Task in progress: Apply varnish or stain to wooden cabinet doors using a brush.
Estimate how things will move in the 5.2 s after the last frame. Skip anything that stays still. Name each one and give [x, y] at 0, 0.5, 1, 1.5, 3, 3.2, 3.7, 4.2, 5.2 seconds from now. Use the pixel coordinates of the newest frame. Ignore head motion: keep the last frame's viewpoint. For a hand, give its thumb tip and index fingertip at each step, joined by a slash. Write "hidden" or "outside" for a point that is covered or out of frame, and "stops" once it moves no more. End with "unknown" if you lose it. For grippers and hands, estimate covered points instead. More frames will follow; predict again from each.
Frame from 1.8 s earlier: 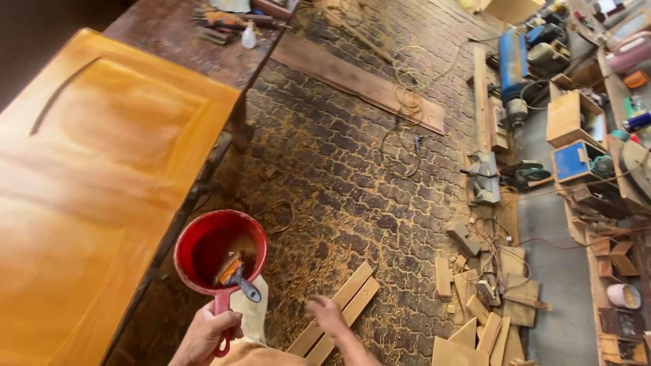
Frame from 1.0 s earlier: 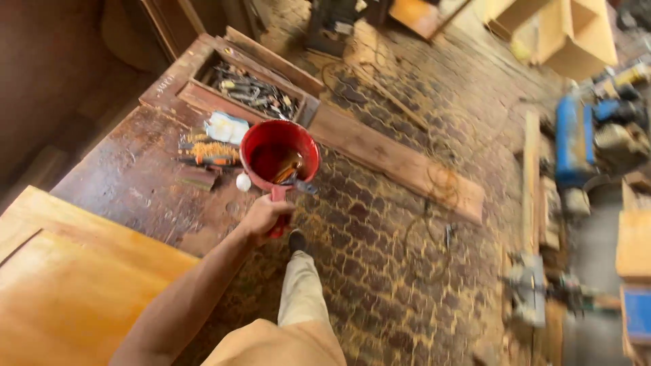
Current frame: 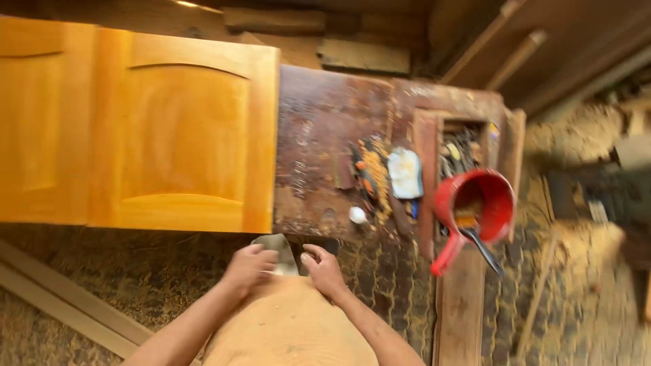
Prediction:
wooden cabinet door: [188, 132] [212, 137] [180, 135] [271, 159] [248, 142] [286, 161] stops
wooden cabinet door with pinkish frame: [39, 122] [39, 122] [39, 122] [39, 122] [39, 122] [39, 122] [47, 137] outside [119, 133]
left hand: [273, 251]/[271, 253] [137, 217]/[140, 210] [103, 239]/[101, 228] [239, 287]/[228, 271] [100, 250]/[102, 256] [38, 235]/[45, 240] [24, 241]/[31, 234] [43, 256]/[41, 253] [80, 209]/[63, 206]
right hand: [305, 259]/[306, 249] [280, 222]/[284, 207] [271, 227]/[267, 226] [297, 138]/[283, 109] [250, 217]/[252, 203] [184, 224]/[185, 208] [167, 214]/[179, 201] outside/[23, 113] [189, 189]/[209, 172]

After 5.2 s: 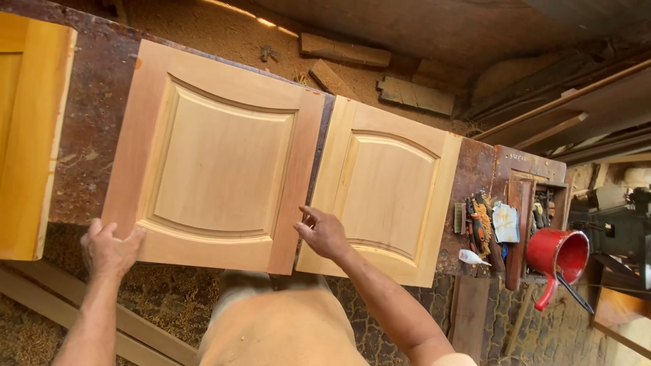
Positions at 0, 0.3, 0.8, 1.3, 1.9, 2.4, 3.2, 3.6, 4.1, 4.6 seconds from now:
wooden cabinet door with pinkish frame: [219, 161] [224, 159] [252, 180] stops
wooden cabinet door: [25, 137] [25, 137] [25, 137] outside outside [17, 170] outside [3, 160] outside outside
left hand: [145, 232]/[116, 227] [148, 229]/[124, 225] [124, 246]/[104, 247] outside outside [34, 291]/[54, 289] outside outside outside outside
right hand: [295, 225]/[303, 205] [295, 246]/[321, 215] [290, 244]/[301, 219] [112, 276]/[121, 252] outside/[6, 257] [118, 220]/[123, 200] [91, 227]/[92, 200] [103, 215]/[100, 197] [95, 195]/[105, 183] outside

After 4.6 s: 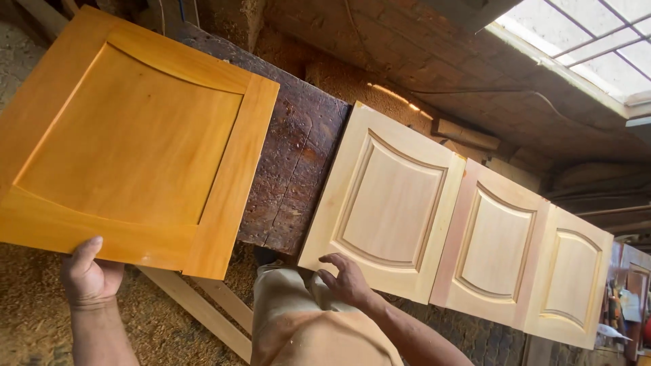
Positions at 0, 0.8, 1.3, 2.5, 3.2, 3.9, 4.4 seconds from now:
wooden cabinet door: [127, 142] [283, 228] [205, 158] hidden hidden hidden hidden
reddish-brown sandpaper piece: hidden hidden hidden hidden [560, 299] [560, 299] [606, 303]
left hand: [101, 241]/[90, 213] [263, 327]/[260, 336] [190, 254]/[185, 263] unknown
right hand: [321, 275]/[323, 263] [427, 253]/[416, 228] [299, 209]/[315, 187] outside outside outside outside

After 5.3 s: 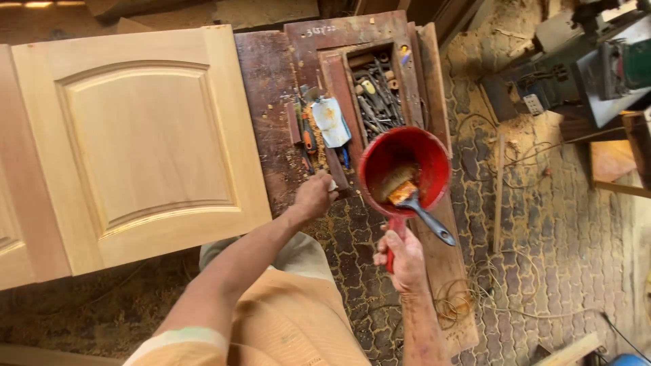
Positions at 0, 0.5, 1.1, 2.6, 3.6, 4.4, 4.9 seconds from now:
red plastic pot with handle: [404, 173] [306, 166] [276, 178] [305, 146] [317, 145] [318, 143] [331, 145]
paintbrush with dark handle: [418, 209] [332, 182] [215, 189] [113, 113] [160, 271] [244, 239] [142, 127]
left hand: [329, 194]/[322, 189] [355, 230]/[348, 205] [210, 189]/[219, 184] [103, 92]/[97, 109] [166, 283]/[160, 294] [227, 243]/[227, 239] [126, 103]/[124, 114]
right hand: [388, 232]/[382, 228] [328, 238]/[333, 248] [304, 233]/[308, 239] [304, 212]/[303, 211] [320, 212]/[319, 211] [321, 213]/[320, 211] [330, 214]/[327, 211]

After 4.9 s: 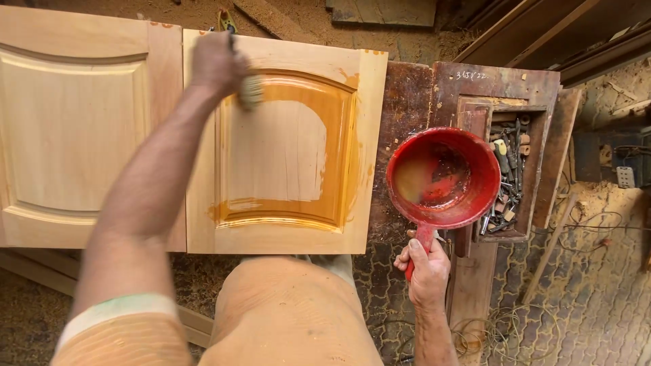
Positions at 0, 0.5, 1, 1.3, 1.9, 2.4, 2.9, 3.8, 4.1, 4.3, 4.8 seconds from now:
red plastic pot with handle: [442, 179] [437, 174] [432, 167] [432, 168] [448, 167] [433, 168] [423, 162] [384, 173] [384, 175] [383, 169] [352, 175]
paintbrush with dark handle: [244, 79] [236, 167] [237, 222] [247, 84] [252, 64] [332, 81] [221, 200] [296, 207] [220, 202] [187, 186] [303, 203]
left hand: [242, 54]/[238, 67] [238, 156]/[235, 164] [237, 225]/[230, 241] [250, 90]/[254, 95] [259, 50]/[261, 61] [334, 75]/[325, 78] [217, 198]/[217, 207] [293, 219]/[295, 222] [211, 201]/[218, 206] [204, 192]/[210, 205] [296, 214]/[298, 203]
right hand: [416, 242]/[410, 235] [415, 236]/[411, 229] [412, 232]/[407, 225] [411, 232]/[406, 226] [420, 234]/[416, 226] [415, 236]/[410, 227] [407, 229]/[403, 223] [387, 234]/[384, 235] [387, 237]/[383, 235] [388, 231]/[384, 231] [368, 237]/[370, 239]

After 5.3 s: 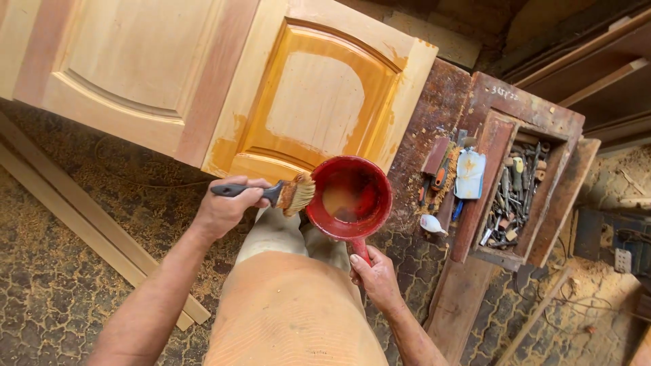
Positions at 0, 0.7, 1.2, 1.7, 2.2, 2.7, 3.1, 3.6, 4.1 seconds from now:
red plastic pot with handle: [348, 198] [362, 188] [374, 190] [398, 204] [402, 202] [414, 207] [414, 208] [413, 210] [409, 210]
paintbrush with dark handle: [273, 192] [282, 36] [230, 147] [400, 79] [276, 24] [300, 215] [359, 60] [313, 233] [212, 161]
left hand: [258, 191]/[266, 187] [277, 35]/[272, 38] [227, 149]/[235, 150] [393, 69]/[386, 80] [282, 36]/[283, 49] [291, 211]/[297, 213] [358, 66]/[352, 69] [299, 244]/[301, 242] [225, 174]/[224, 181]
right hand: [353, 257]/[352, 261] [349, 245]/[345, 249] [353, 243]/[349, 245] [367, 254]/[363, 248] [372, 257]/[369, 250] [383, 263]/[379, 255] [383, 265]/[380, 257] [379, 266]/[376, 259] [365, 269]/[366, 260]

